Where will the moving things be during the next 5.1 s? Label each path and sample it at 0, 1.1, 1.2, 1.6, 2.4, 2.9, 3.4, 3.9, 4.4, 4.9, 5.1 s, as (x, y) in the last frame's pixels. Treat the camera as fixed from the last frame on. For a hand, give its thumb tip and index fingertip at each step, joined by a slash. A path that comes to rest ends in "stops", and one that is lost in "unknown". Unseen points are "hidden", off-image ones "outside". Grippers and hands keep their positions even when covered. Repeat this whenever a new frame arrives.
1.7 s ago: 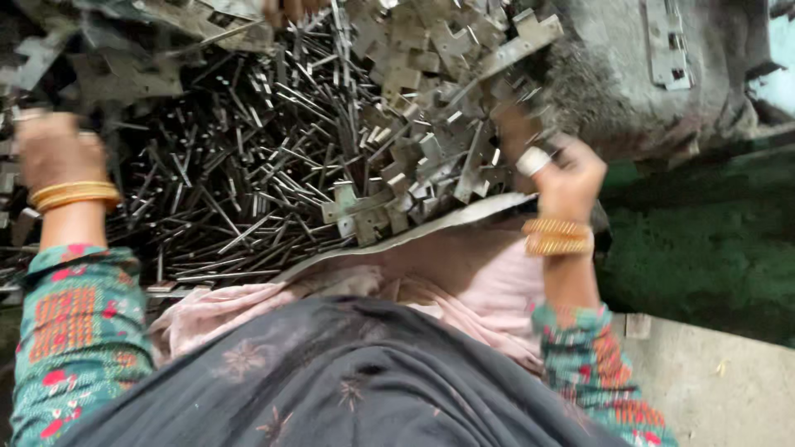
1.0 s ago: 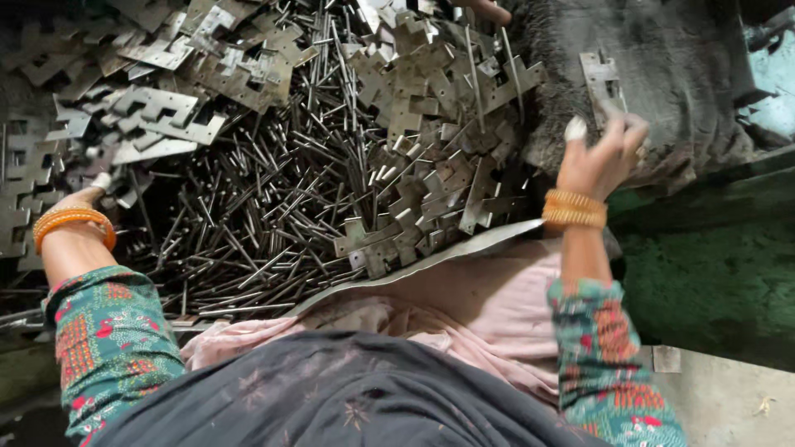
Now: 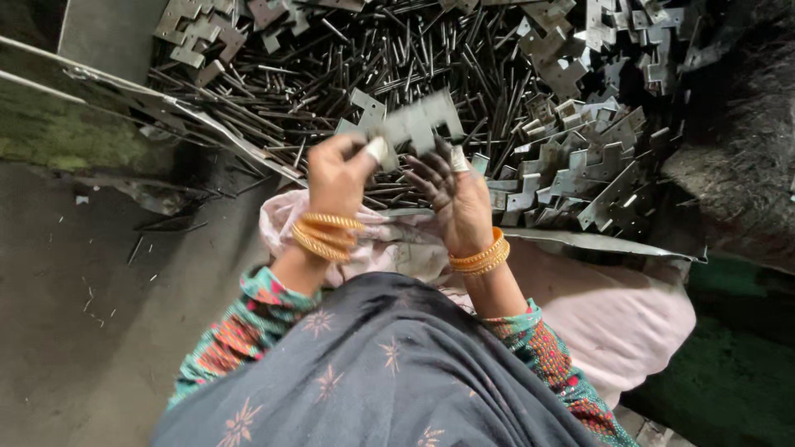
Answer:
notched steel hinge leaf: (419, 124) (684, 107) outside (631, 167) (518, 144) hidden hidden hidden outside stops
steel hinge pin: hidden (595, 111) (681, 94) (588, 173) (482, 159) hidden hidden hidden hidden hidden hidden
notched steel hinge leaf: hidden hidden (570, 112) (464, 83) (503, 187) (494, 164) (611, 150) (737, 135) outside stops
notched steel hinge leaf: (363, 114) (363, 114) (363, 114) (363, 114) (363, 114) (363, 114) (386, 85) (489, 63) (648, 101) (566, 173) (564, 210)
steel hinge pin: hidden hidden hidden hidden hidden hidden hidden hidden hidden (544, 169) (542, 200)
left hand: (383, 139)/(386, 145) (535, 90)/(521, 84) (550, 91)/(532, 86) (401, 71)/(397, 68) (467, 197)/(470, 169) (418, 156)/(418, 144) (370, 89)/(365, 73) (373, 138)/(366, 132) (504, 88)/(496, 86) (538, 82)/(512, 78) (546, 65)/(540, 55)
right hand: (463, 148)/(435, 136) (678, 117)/(683, 101) (731, 115)/(764, 93) (626, 140)/(613, 124) (497, 154)/(484, 137) (508, 208)/(511, 184) outside (492, 80)/(490, 73) (622, 86)/(636, 79) (571, 156)/(561, 145) (562, 184)/(561, 170)

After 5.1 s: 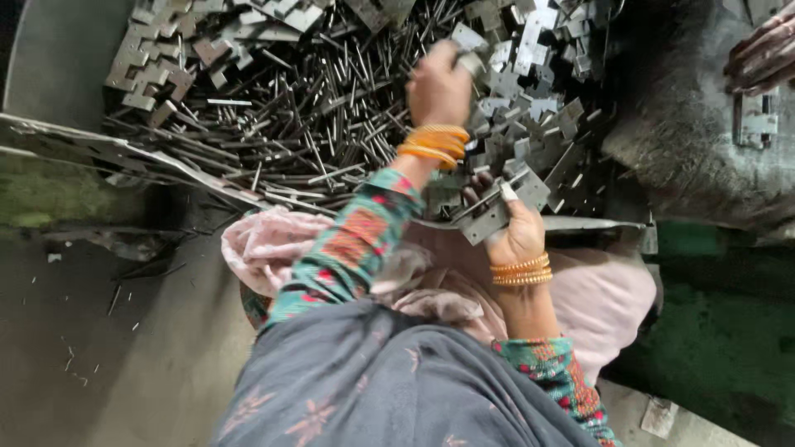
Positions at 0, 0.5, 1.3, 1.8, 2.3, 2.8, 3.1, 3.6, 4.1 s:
notched steel hinge leaf: (507, 207) (445, 167) (585, 142) (769, 93) (769, 93) (769, 93) (769, 93) hidden hidden
notched steel hinge leaf: (470, 56) (419, 209) (575, 150) (780, 95) (780, 95) (780, 95) (780, 95) hidden hidden
notched steel hinge leaf: hidden hidden hidden (397, 207) (389, 57) (592, 164) (484, 176) (362, 212) (650, 89)
steel hinge pin: hidden hidden hidden hidden hidden (539, 177) (453, 170) hidden hidden
notched steel hinge leaf: hidden hidden hidden hidden hidden hidden (441, 86) (380, 202) (644, 85)
left hand: (473, 59)/(466, 48) (414, 166)/(401, 144) outside/(266, 5) (391, 162)/(393, 172) (308, 122)/(320, 118) (499, 26)/(497, 26) (402, 92)/(397, 72) (377, 194)/(383, 185) outside
right hand: (507, 177)/(505, 163) (440, 167)/(433, 146) (578, 171)/(597, 159) (493, 167)/(490, 120) (417, 54)/(417, 55) (573, 151)/(562, 139) (478, 143)/(462, 132) (431, 150)/(450, 108) (629, 120)/(649, 114)

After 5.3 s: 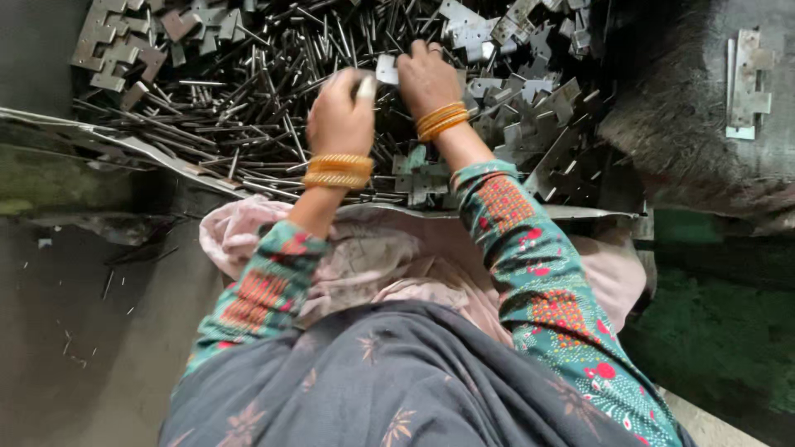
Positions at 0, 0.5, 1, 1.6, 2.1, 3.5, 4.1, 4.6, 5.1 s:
notched steel hinge leaf: (395, 70) (570, 141) (503, 204) (455, 195) (453, 191) (751, 114) stops
steel hinge pin: hidden (559, 123) (491, 194) (433, 189) hidden hidden hidden hidden hidden
notched steel hinge leaf: hidden hidden hidden (427, 225) (445, 199) (753, 90) (753, 90) hidden hidden
notched steel hinge leaf: hidden hidden hidden hidden hidden (410, 19) (504, 190) (418, 169) (436, 172)
notched steel hinge leaf: hidden hidden hidden hidden hidden hidden (455, 83) (401, 190) (429, 180)
left hand: (365, 79)/(365, 78) (456, 91)/(446, 88) (469, 85)/(463, 82) (425, 213)/(419, 200) (395, 39)/(388, 36) (343, 129)/(348, 124) (446, 81)/(443, 66) (392, 179)/(384, 157) (297, 10)/(295, 23)
right hand: (408, 74)/(409, 75) (562, 109)/(549, 103) (508, 175)/(501, 165) (452, 180)/(448, 165) (470, 211)/(475, 197) (429, 25)/(428, 30) (515, 160)/(504, 146) (408, 158)/(401, 142) (463, 190)/(465, 181)

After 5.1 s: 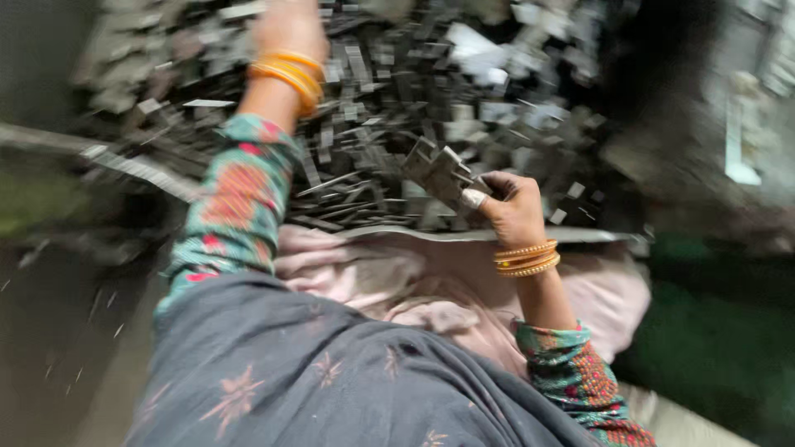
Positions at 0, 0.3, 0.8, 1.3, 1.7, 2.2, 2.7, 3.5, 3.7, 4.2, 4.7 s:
notched steel hinge leaf: (445, 174) outside hidden hidden hidden hidden hidden hidden hidden hidden hidden
notched steel hinge leaf: (437, 181) (794, 135) hidden hidden hidden hidden hidden hidden hidden hidden hidden
notched steel hinge leaf: hidden hidden (427, 194) (393, 96) (575, 153) (511, 168) (436, 149) (665, 121) outside hidden hidden
steel hinge pin: hidden hidden hidden hidden (560, 146) (496, 167) hidden hidden hidden hidden hidden
notched steel hinge leaf: hidden hidden hidden hidden hidden (444, 38) (413, 192) (657, 129) outside hidden hidden
notched steel hinge leaf: hidden hidden hidden hidden hidden hidden hidden hidden (349, 51) (463, 171) (357, 104)
left hand: (311, 17)/(308, 29) (275, 26)/(276, 13) (404, 171)/(410, 155) (300, 122)/(293, 106) (497, 46)/(495, 43) (434, 24)/(424, 15) (410, 174)/(403, 159) (337, 10)/(317, 13) (332, 61)/(324, 51) (440, 214)/(454, 200) (311, 156)/(310, 143)
right hand: (471, 191)/(472, 183) (787, 165)/outside (531, 153)/(541, 125) (416, 86)/(419, 88) (590, 129)/(575, 119) (502, 148)/(495, 128) (424, 150)/(411, 138) (680, 151)/(714, 146) outside (507, 162)/(486, 159) (373, 98)/(375, 100)

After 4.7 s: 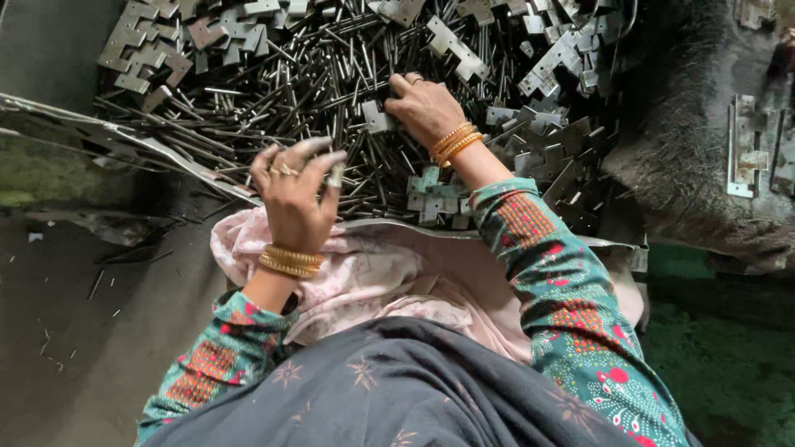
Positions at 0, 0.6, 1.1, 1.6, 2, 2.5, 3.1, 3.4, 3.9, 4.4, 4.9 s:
notched steel hinge leaf: (380, 115) (512, 177) (428, 176) (435, 203) (782, 102) hidden hidden hidden hidden hidden hidden
notched steel hinge leaf: hidden (466, 47) (409, 213) (438, 216) (775, 110) hidden hidden hidden hidden hidden hidden
notched steel hinge leaf: hidden hidden hidden hidden hidden (454, 136) (461, 81) (593, 69) (571, 243) (502, 200) (389, 241)
steel hinge pin: hidden hidden hidden hidden hidden hidden hidden hidden (557, 236) (477, 201) hidden
notched steel hinge leaf: hidden hidden hidden hidden hidden hidden hidden hidden hidden (478, 228) (385, 245)
left hand: (340, 168)/(339, 156) (448, 34)/(445, 22) (402, 205)/(396, 190) (310, 62)/(312, 62) (278, 82)/(264, 87) (444, 190)/(459, 164) (288, 202)/(302, 187) (325, 185)/(332, 174) (545, 69)/(539, 69) (447, 275)/(475, 253) (359, 246)/(368, 229)
right hand: (396, 110)/(397, 112) (507, 160)/(503, 140) (413, 187)/(403, 173) (455, 229)/(452, 215) (780, 116)/outside (591, 132)/(576, 114) (487, 90)/(489, 93) (576, 63)/(583, 47) (584, 222)/(575, 206) (496, 201)/(485, 176) (386, 256)/(386, 214)

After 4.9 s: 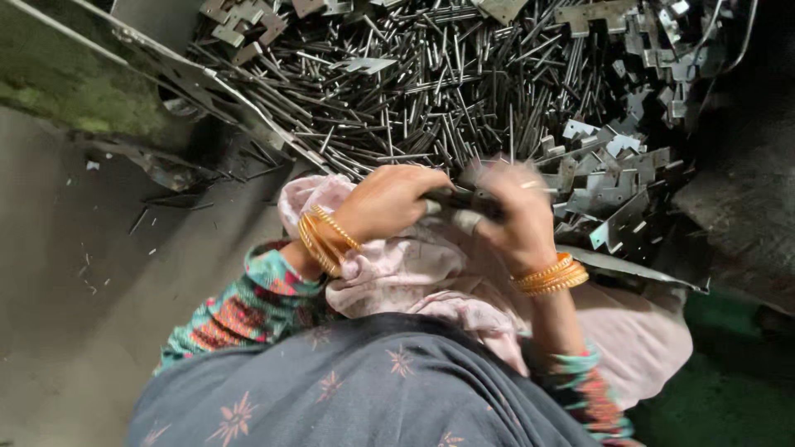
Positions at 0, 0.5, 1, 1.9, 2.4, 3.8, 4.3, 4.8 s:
notched steel hinge leaf: (462, 201) outside hidden hidden hidden hidden hidden hidden
notched steel hinge leaf: (457, 205) outside hidden hidden hidden hidden hidden hidden
notched steel hinge leaf: hidden (400, 48) (525, 56) (743, 68) (599, 232) (723, 201) hidden hidden
notched steel hinge leaf: hidden hidden hidden hidden (576, 133) (713, 205) hidden hidden
notched steel hinge leaf: hidden hidden hidden hidden hidden hidden (452, 128) (542, 99)
left hand: (430, 202)/(441, 188) (387, 36)/(387, 29) (453, 143)/(477, 122) (488, 160)/(498, 144) (578, 115)/(562, 109) outside (421, 104)/(430, 94) (435, 124)/(434, 102)
right hand: (456, 215)/(467, 173) outside outside (747, 60)/(754, 63) (618, 212)/(615, 196) (707, 236)/(725, 233) (793, 86)/outside (547, 118)/(557, 120)

